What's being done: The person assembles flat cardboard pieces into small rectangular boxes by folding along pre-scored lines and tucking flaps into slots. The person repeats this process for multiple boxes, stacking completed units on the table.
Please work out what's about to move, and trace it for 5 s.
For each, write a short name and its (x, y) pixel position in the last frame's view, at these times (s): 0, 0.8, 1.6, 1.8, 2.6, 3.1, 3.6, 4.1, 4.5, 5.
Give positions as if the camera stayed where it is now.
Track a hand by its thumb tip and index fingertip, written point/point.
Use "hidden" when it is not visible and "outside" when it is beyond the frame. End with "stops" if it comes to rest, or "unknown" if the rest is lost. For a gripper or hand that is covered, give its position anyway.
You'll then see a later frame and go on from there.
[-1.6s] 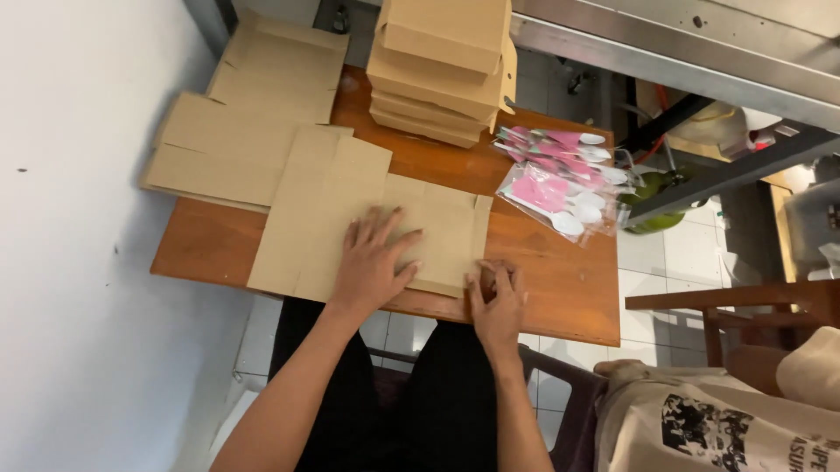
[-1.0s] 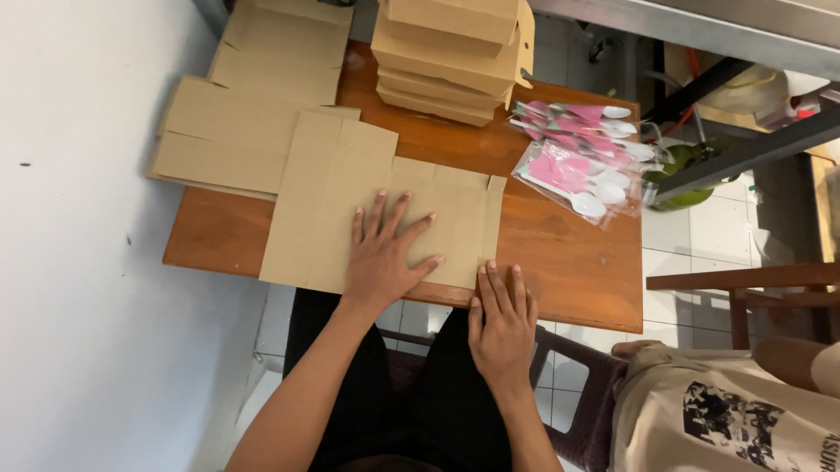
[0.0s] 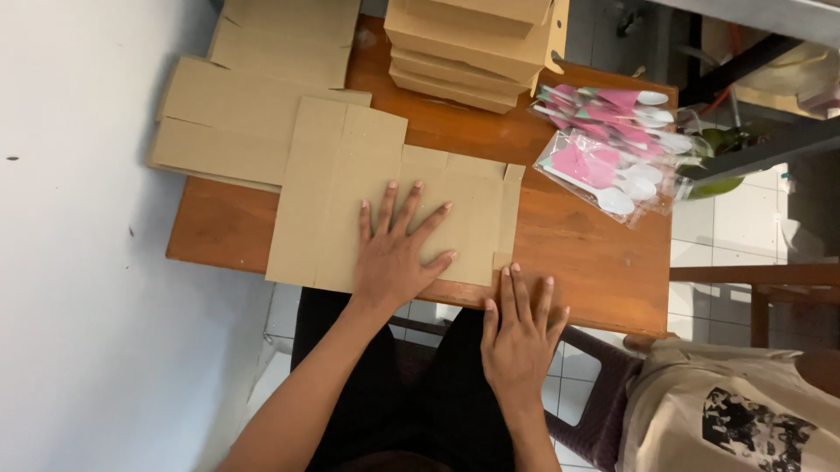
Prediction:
flat brown cardboard box blank: (388, 205) (391, 203) (388, 205) (389, 205) (390, 206) (389, 205) (392, 207) (419, 222) stops
left hand: (454, 256)/(448, 205) (457, 254)/(451, 205) (456, 255)/(449, 206) (458, 256)/(449, 207) (458, 256)/(451, 206) (458, 256)/(451, 207) (456, 256)/(451, 207) (473, 274)/(473, 222) (405, 229)/(402, 193) (414, 238)/(401, 193)
right hand: (489, 302)/(505, 270) (505, 228)/(503, 232) (493, 220)/(502, 193) (495, 220)/(501, 203) (489, 188)/(479, 144) (457, 204)/(451, 174) (486, 220)/(494, 189) (474, 222)/(468, 204) (468, 199)/(475, 155) (419, 209)/(427, 178)

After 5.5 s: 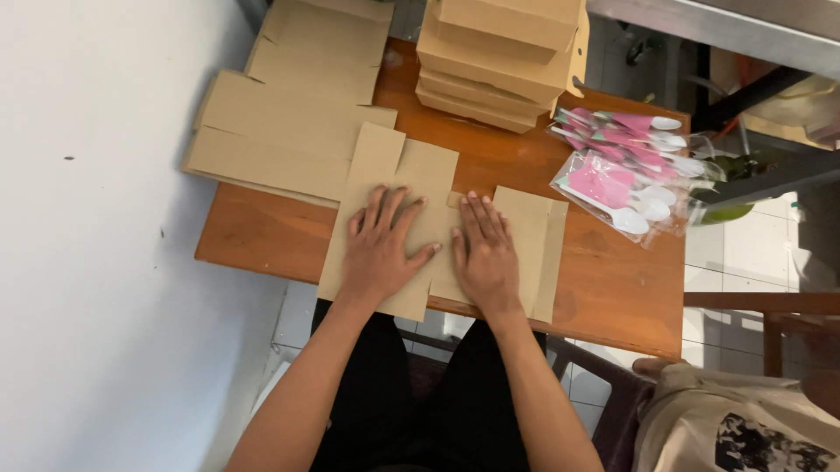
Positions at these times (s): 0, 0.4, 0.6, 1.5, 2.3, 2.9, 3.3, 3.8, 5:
left hand: (436, 246)/(422, 204) (435, 248)/(421, 206) (435, 247)/(421, 205) (423, 238)/(398, 202) (402, 228)/(374, 176) (398, 236)/(384, 188) (401, 235)/(388, 190) (404, 237)/(390, 190) (401, 194)/(401, 155)
right hand: (454, 229)/(461, 200) (474, 237)/(484, 209) (490, 239)/(494, 222) (429, 181)/(436, 128) (414, 209)/(399, 189) (386, 211)/(387, 181) (408, 220)/(409, 187) (433, 228)/(429, 200) (429, 234)/(432, 199)

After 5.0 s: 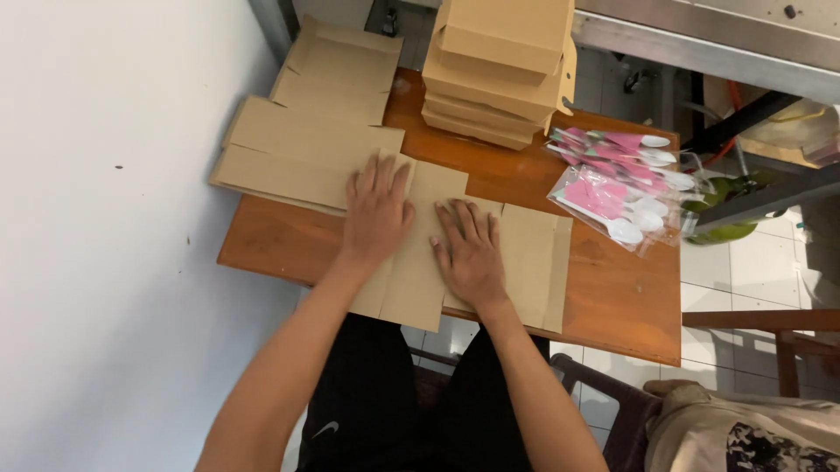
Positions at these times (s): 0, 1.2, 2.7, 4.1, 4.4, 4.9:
flat brown cardboard box blank: (449, 249) (449, 250) (452, 248) (462, 254) stops
left hand: (407, 202)/(407, 167) (407, 236)/(395, 195) (380, 228)/(366, 202) (433, 271)/(423, 235) (440, 237)/(434, 197) (439, 234)/(435, 198)
right hand: (433, 238)/(435, 207) (431, 237)/(437, 206) (435, 236)/(439, 206) (433, 240)/(427, 211) (444, 239)/(437, 203) (451, 238)/(442, 200)

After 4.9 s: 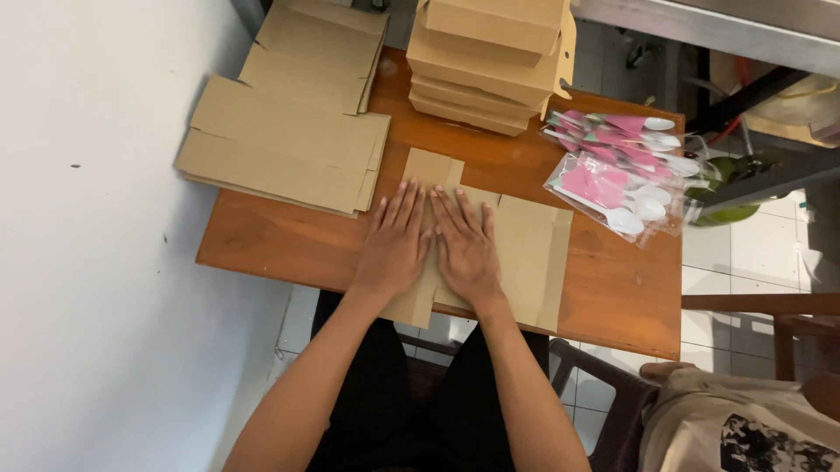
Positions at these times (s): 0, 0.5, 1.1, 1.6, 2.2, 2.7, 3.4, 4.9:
flat brown cardboard box blank: (457, 248) (455, 253) (449, 253) (444, 249) (449, 245) (445, 248) (446, 250) (477, 256)
left hand: (428, 230)/(423, 191) (421, 342)/(399, 286) (403, 366)/(404, 350) (338, 295)/(348, 265) (361, 263)/(359, 233) (358, 246)/(343, 214) (320, 263)/(349, 267) (423, 347)/(431, 349)
right hand: (441, 233)/(431, 193) (444, 233)/(434, 197) (442, 231)/(435, 195) (442, 231)/(439, 201) (443, 231)/(441, 204) (441, 230)/(438, 204) (441, 230)/(437, 207) (419, 286)/(417, 258)

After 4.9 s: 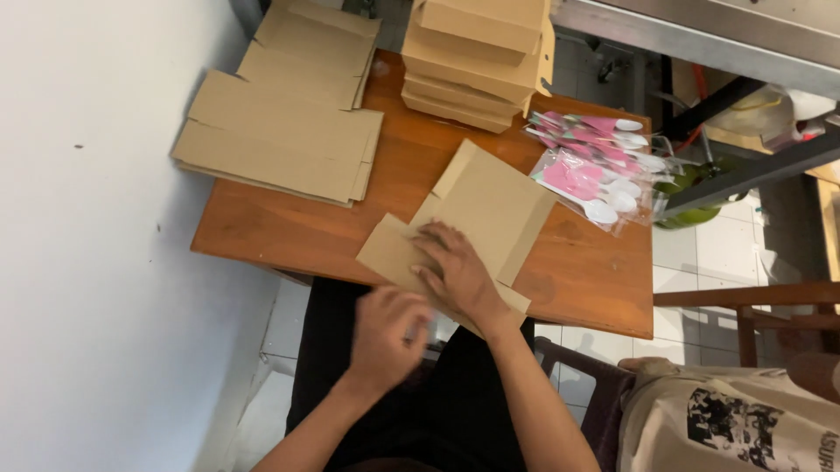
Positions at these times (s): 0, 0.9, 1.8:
left hand: (419, 321)/(427, 322) (361, 282)/(342, 260) (397, 316)/(380, 293)
right hand: (414, 268)/(411, 241) (541, 321)/(551, 308) (524, 329)/(537, 319)

